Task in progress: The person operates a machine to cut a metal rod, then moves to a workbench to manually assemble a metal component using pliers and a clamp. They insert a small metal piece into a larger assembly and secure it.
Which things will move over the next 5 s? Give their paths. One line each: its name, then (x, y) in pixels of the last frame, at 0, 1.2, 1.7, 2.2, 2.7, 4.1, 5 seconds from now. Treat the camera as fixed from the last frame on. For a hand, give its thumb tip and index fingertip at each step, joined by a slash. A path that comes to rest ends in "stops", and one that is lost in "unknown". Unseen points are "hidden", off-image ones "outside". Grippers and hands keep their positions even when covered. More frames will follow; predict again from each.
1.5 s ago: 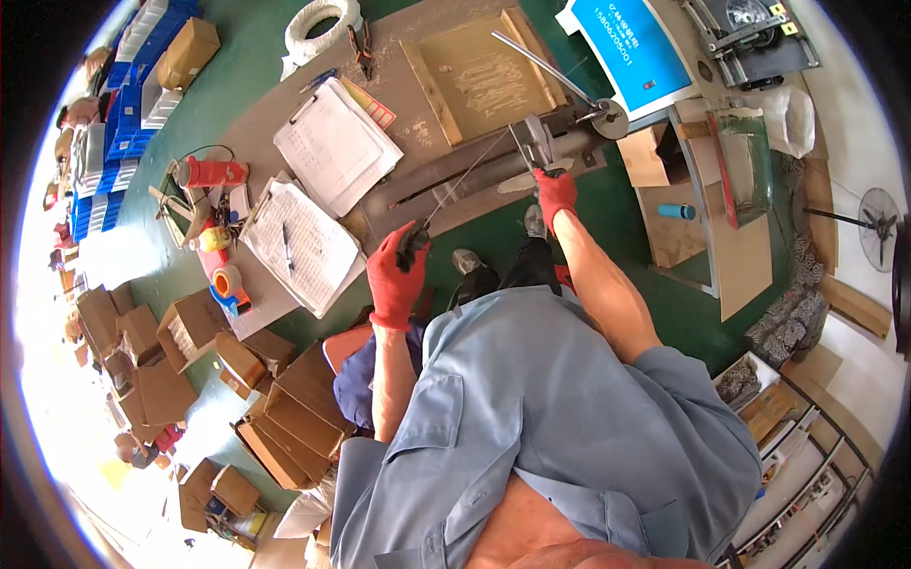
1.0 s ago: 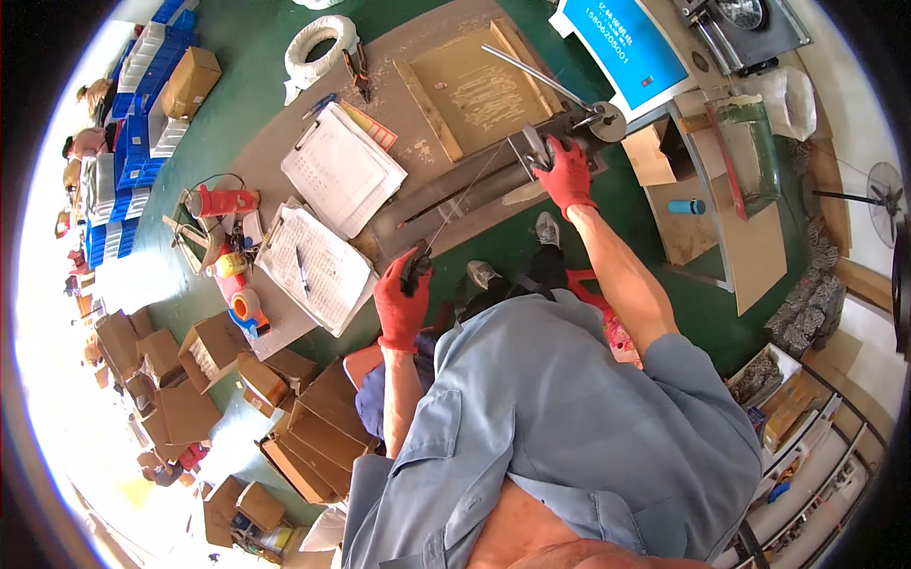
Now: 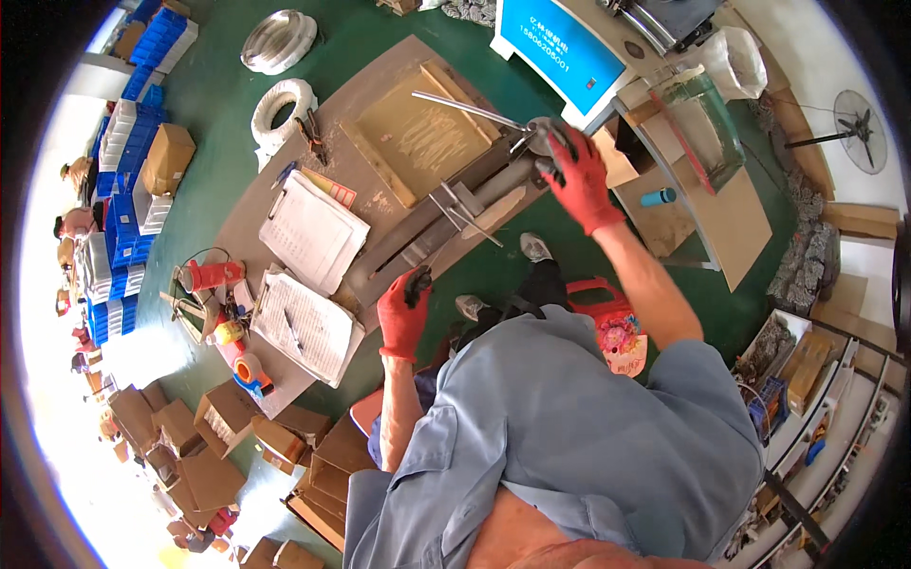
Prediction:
thin metal wire: (444, 242) (564, 121) (538, 142) (542, 148) (542, 150) (539, 149) (554, 175)
left hand: (426, 287)/(420, 269) (499, 222)/(496, 222) (529, 220)/(528, 219) (553, 216)/(555, 215) (557, 217)/(556, 213) (563, 221)/(555, 214) (570, 226)/(563, 218)
right hand: (543, 171)/(545, 131) (592, 119)/(588, 112) (604, 166)/(604, 164) (570, 207)/(567, 206) (564, 203)/(562, 202) (560, 212)/(560, 210) (541, 146)/(550, 139)

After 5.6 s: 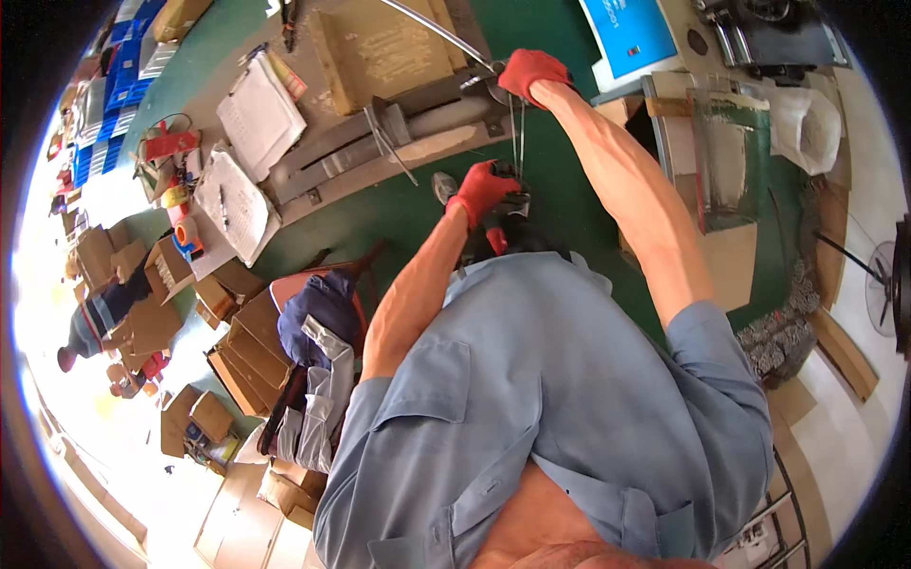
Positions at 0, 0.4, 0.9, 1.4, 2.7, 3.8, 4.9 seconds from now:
thin metal wire: (518, 131) (519, 134) (522, 135) (521, 137) (447, 149) hidden hidden
sliding metal stop block: (393, 125) (393, 125) (393, 125) (393, 125) (393, 125) (420, 124) (415, 125)
left hand: (517, 186)/(516, 180) (520, 186)/(518, 176) (524, 183)/(518, 176) (525, 183)/(516, 176) (425, 167)/(416, 145) (405, 162)/(398, 104) (406, 161)/(393, 100)
right hand: (508, 77)/(515, 75) (510, 76)/(518, 77) (510, 78)/(517, 79) (511, 79)/(517, 80) (468, 129)/(473, 129) (456, 114)/(460, 111) (451, 116)/(459, 118)

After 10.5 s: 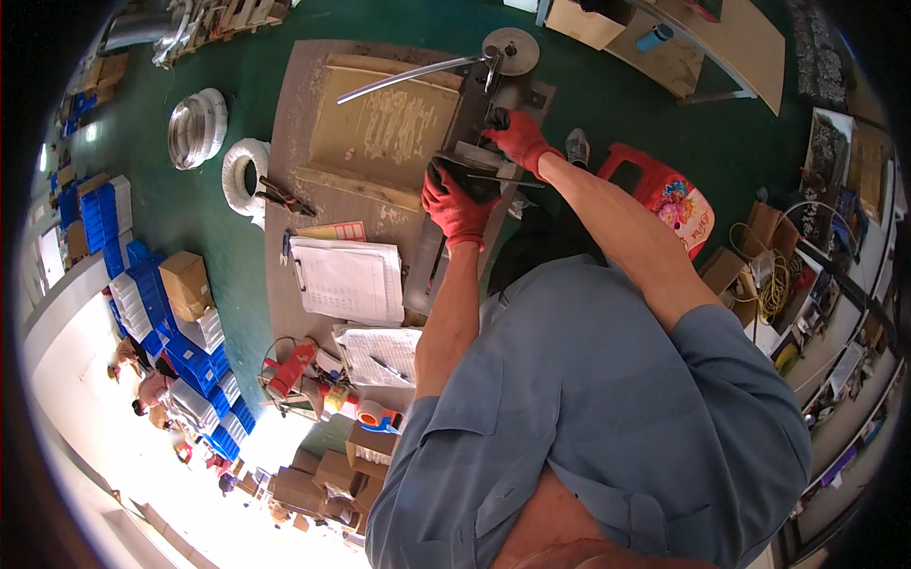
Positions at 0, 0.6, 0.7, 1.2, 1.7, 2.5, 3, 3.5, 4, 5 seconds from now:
long metal hex key: (510, 181) (510, 181) (510, 181) (510, 181) (510, 181) (505, 175) (493, 174) (468, 194) (448, 187) (450, 196)
left hand: (497, 193)/(437, 162) (504, 201)/(438, 173) (500, 214)/(439, 195) (513, 240)/(494, 215) (519, 236)/(509, 212) (530, 179)/(532, 175) (516, 180)/(527, 178) (479, 213)/(468, 213) (437, 212)/(434, 202) (468, 226)/(443, 206)
right hand: (480, 134)/(490, 124) (484, 128)/(491, 117) (487, 129)/(490, 127) (489, 129)/(490, 121) (491, 122)/(493, 115) (497, 120)/(503, 109) (494, 122)/(496, 115) (497, 119)/(496, 118) (490, 126)/(490, 117) (525, 130)/(530, 124)

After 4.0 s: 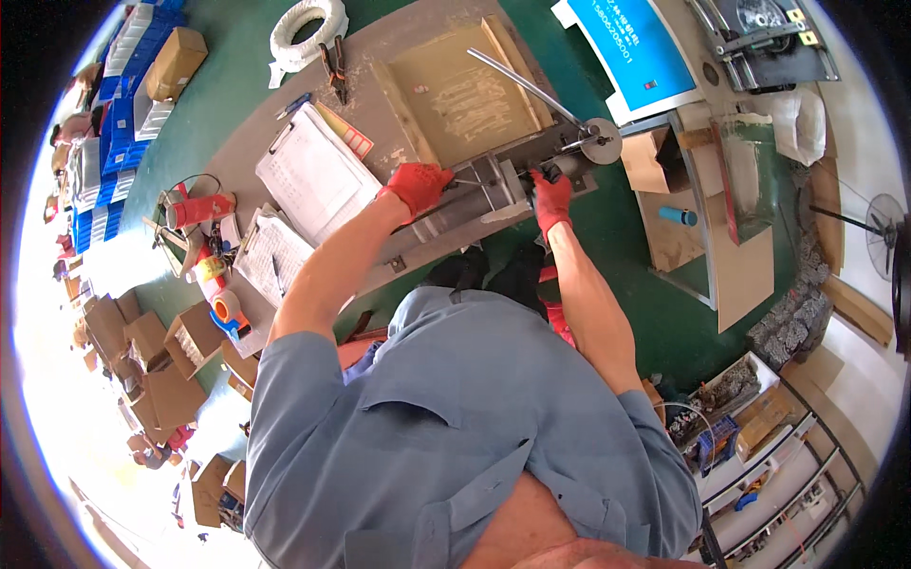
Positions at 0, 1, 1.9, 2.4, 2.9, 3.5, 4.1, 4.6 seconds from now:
thin metal wire: hidden (537, 201) hidden hidden (447, 95) (435, 88) (446, 94) (465, 107)
left hand: (435, 191)/(439, 183) (448, 222)/(446, 191) (413, 198)/(394, 168) (450, 167)/(447, 138) (451, 149)/(458, 140) (441, 143)/(453, 139) (466, 154)/(454, 155) (464, 271)/(449, 271)
right hand: (528, 170)/(533, 165) (551, 195)/(557, 195) (557, 179)/(562, 174) (551, 144)/(542, 133) (494, 91)/(490, 80) (450, 118)/(445, 118) (455, 122)/(457, 122) (479, 107)/(489, 93)

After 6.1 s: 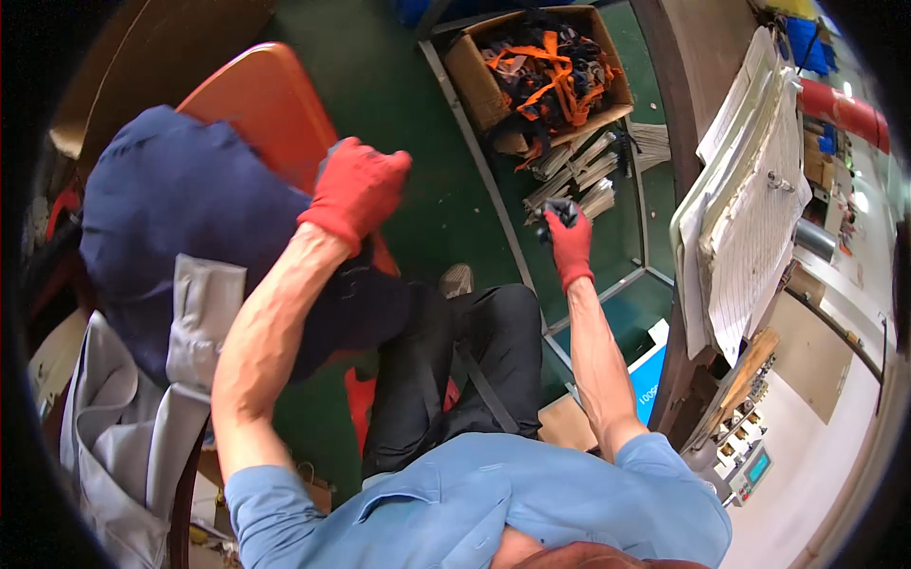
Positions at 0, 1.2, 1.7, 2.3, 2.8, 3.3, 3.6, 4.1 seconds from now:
knotted white cord: hidden hidden hidden (620, 89) (540, 86) (443, 269) (614, 404) (789, 528)
left hand: (390, 174)/(384, 177) (339, 158)/(327, 157) (328, 174)/(331, 139) (329, 169)/(327, 144) (336, 149)/(334, 131) (353, 247)/(359, 218) (486, 459)/(501, 400) (817, 539)/(821, 513)
right hand: (547, 209)/(548, 204) (596, 135)/(599, 130) (598, 107)/(605, 98) (634, 93)/(639, 89) (566, 109)/(559, 102) (545, 286)/(506, 259) (745, 381)/(720, 350) (792, 484)/(833, 446)

